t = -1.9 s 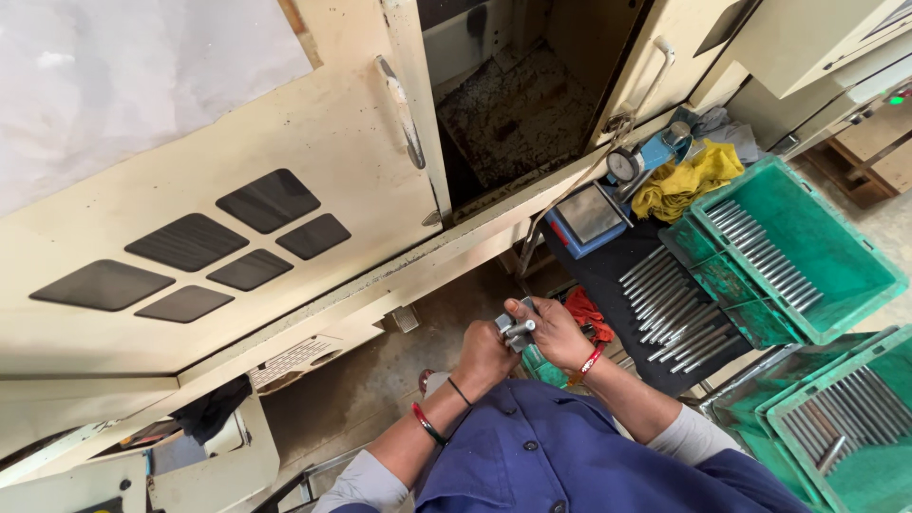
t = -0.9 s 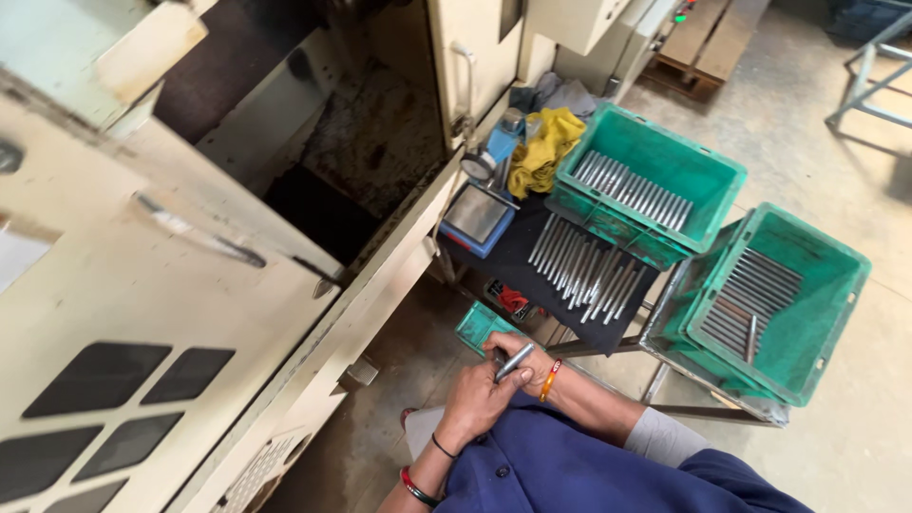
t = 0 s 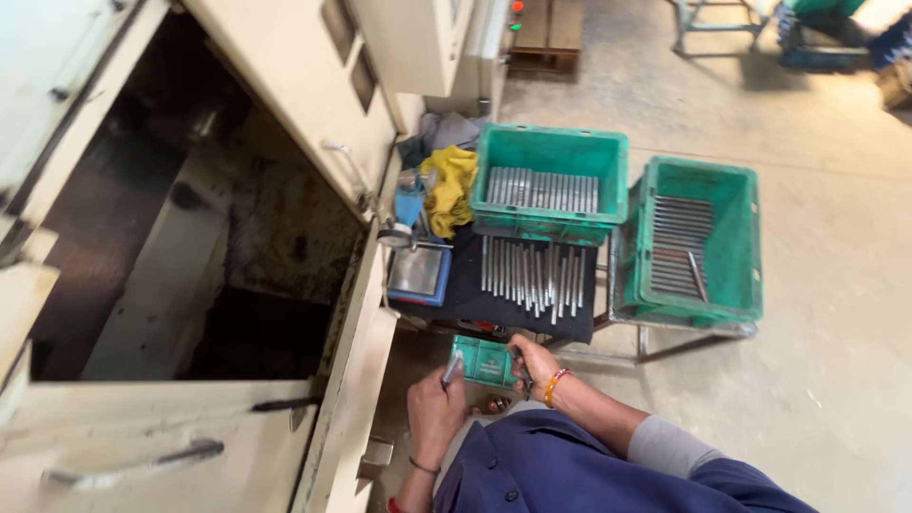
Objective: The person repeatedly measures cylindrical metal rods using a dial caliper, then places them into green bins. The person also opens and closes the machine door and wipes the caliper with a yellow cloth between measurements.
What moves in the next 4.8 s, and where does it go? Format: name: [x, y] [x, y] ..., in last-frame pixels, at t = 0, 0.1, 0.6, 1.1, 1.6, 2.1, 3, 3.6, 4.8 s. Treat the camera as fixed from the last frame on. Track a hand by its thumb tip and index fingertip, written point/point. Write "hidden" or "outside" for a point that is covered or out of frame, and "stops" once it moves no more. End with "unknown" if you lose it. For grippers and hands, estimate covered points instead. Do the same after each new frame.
machined steel rod: [452, 368] [455, 342] [483, 251] [485, 250] [476, 252] hidden hidden hidden hidden
silver U-shaped snap gauge: [526, 385] [534, 389] [564, 440] [543, 392] [519, 332] [482, 291] stops
dark snap gauge: [520, 370] [531, 373] [571, 419] [543, 375] [518, 309] [498, 295] [464, 269] stops
bunch of steel rods: hidden hidden hidden [498, 258] [485, 259] [497, 235] [541, 187] [545, 189] hidden
left hand: [458, 366]/[454, 383] [462, 341]/[453, 362] [494, 261]/[484, 252] [490, 275]/[478, 261] [489, 263]/[489, 258] [502, 256]/[507, 248] [537, 179]/[530, 184] [534, 169]/[533, 184] [493, 244]/[474, 226]
right hand: [507, 339]/[515, 352] [516, 343]/[524, 355] [572, 392]/[568, 408] [555, 351]/[542, 366] [507, 297]/[508, 297] [496, 228]/[494, 220] [529, 175]/[533, 171] [538, 185]/[545, 146] [543, 228]/[544, 205]

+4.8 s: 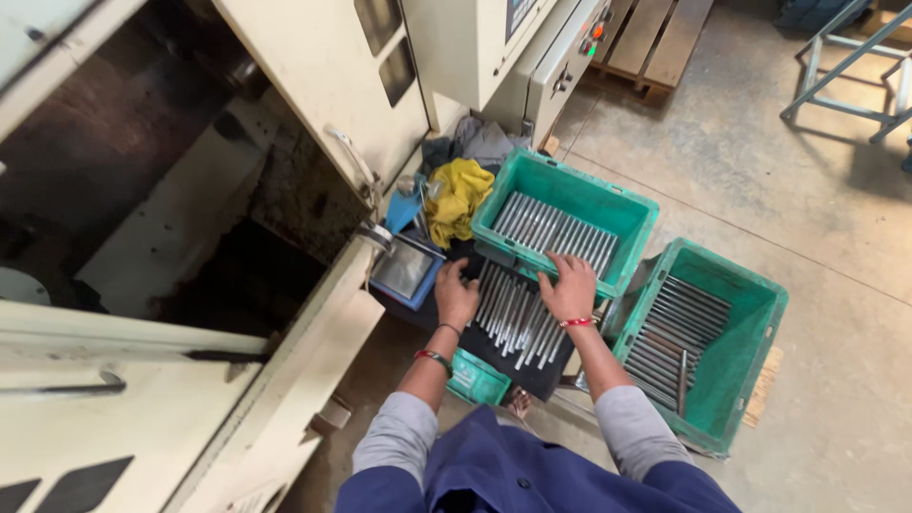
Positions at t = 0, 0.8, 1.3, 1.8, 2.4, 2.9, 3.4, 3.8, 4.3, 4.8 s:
yellow cloth: [457, 198] [455, 335] [402, 411] [386, 422] [381, 452] [361, 396] [407, 355] [493, 183] [465, 187] [460, 186]
left hand: [480, 271]/[467, 247] [425, 330]/[428, 314] [441, 432]/[436, 396] [335, 434]/[346, 399] [360, 413]/[367, 408] [363, 367]/[367, 366] [369, 339]/[395, 323] [376, 353]/[392, 345] [367, 372]/[379, 364] [369, 362]/[380, 355]
right hand: [537, 272]/[546, 249] [459, 321]/[440, 316] [379, 424]/[376, 396] [392, 381]/[370, 385] [352, 415]/[355, 407] [352, 418]/[359, 372] [415, 368]/[409, 329] [483, 187]/[508, 171] [461, 212]/[471, 193] [471, 239]/[479, 207]

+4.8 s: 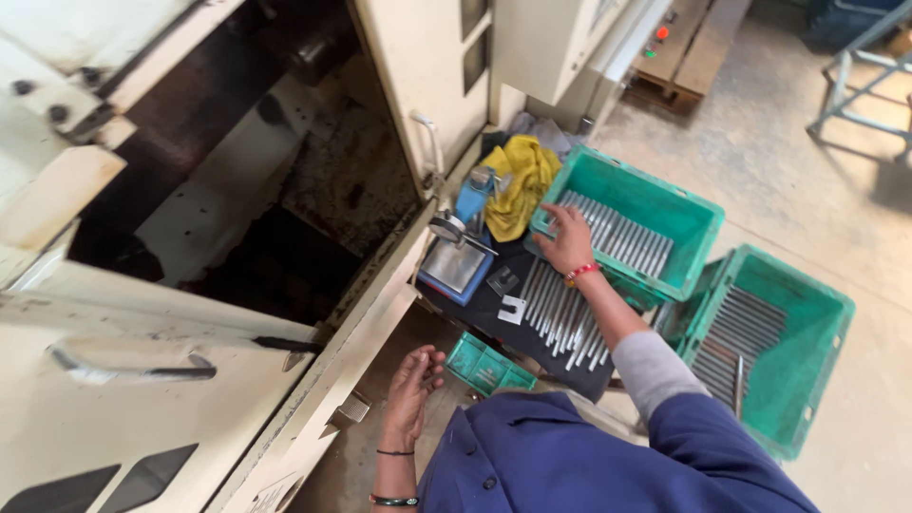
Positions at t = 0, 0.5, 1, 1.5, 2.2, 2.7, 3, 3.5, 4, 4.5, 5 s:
silver U-shaped snap gauge: [512, 309] [512, 309] [512, 309] [511, 305] [500, 278] stops
steel rod blank: hidden hidden hidden hidden hidden [474, 373] [420, 385] hidden hidden hidden hidden
left hand: [424, 356]/[433, 349] [441, 352]/[451, 347] [434, 366]/[444, 361] [437, 363]/[448, 359] [420, 379]/[429, 373] [392, 365]/[402, 355] [301, 368]/[306, 353] [197, 307]/[151, 298] [205, 297]/[196, 306] [210, 304]/[203, 314] [218, 308]/[210, 314]
right hand: [532, 235]/[542, 203] [547, 329]/[576, 275] [545, 333]/[569, 279] [507, 321]/[526, 285] [504, 291]/[489, 258] [442, 329]/[448, 329] [377, 374]/[383, 368] [227, 324]/[214, 295] [232, 312]/[224, 276] [244, 298]/[234, 264] [228, 318]/[227, 272]

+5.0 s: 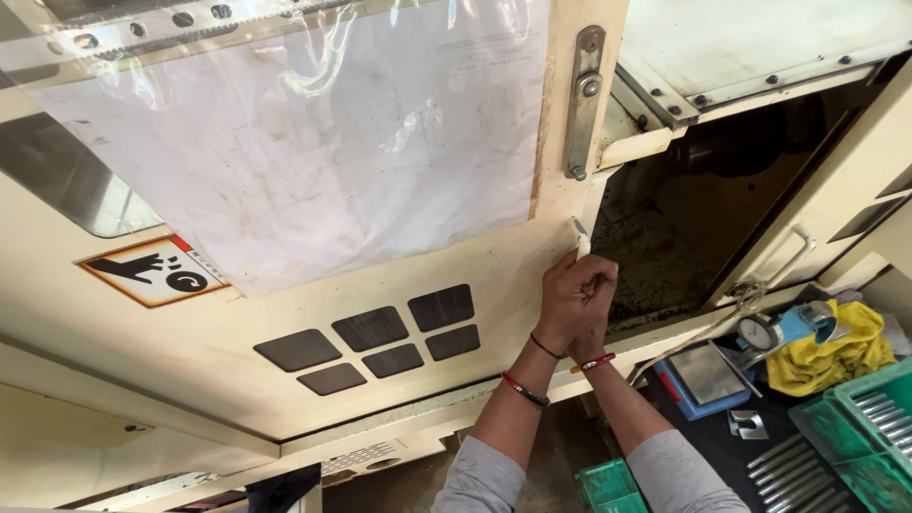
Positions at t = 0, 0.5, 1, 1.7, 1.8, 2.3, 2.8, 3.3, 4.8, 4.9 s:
left hand: [609, 274]/[609, 273] [609, 274]/[608, 275] [608, 294]/[610, 288] [597, 305]/[602, 300] stops
right hand: [559, 290]/[579, 261] [579, 286]/[580, 261] [537, 315]/[540, 306] [549, 299]/[542, 302] [545, 303]/[540, 308] unknown

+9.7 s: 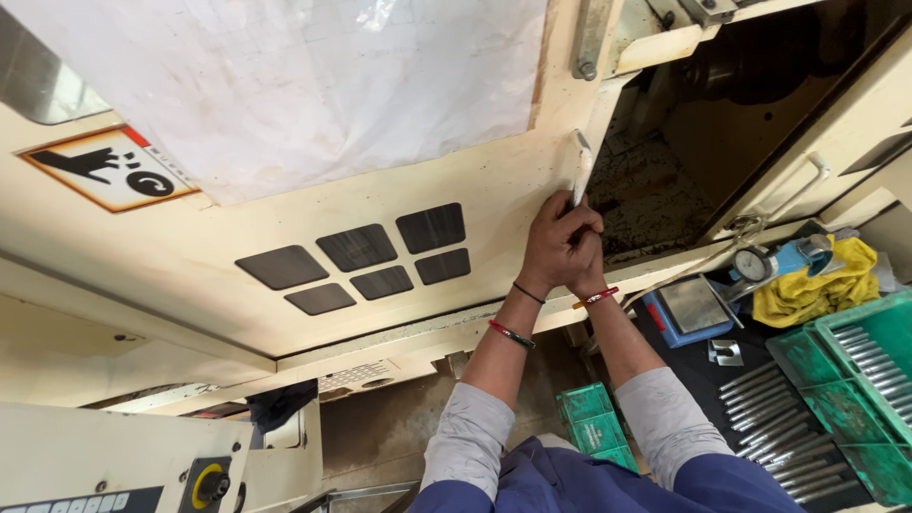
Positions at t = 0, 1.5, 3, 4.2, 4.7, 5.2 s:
steel rod blank: hidden [553, 264] [350, 204] [346, 220] [355, 231] [368, 231]
cream sliding machine door: [339, 165] [294, 174] outside outside outside outside
left hand: [588, 231]/[594, 227] [559, 221]/[533, 199] [219, 290]/[227, 315] [219, 301]/[228, 323] [217, 306]/[228, 329] [213, 305]/[223, 328]

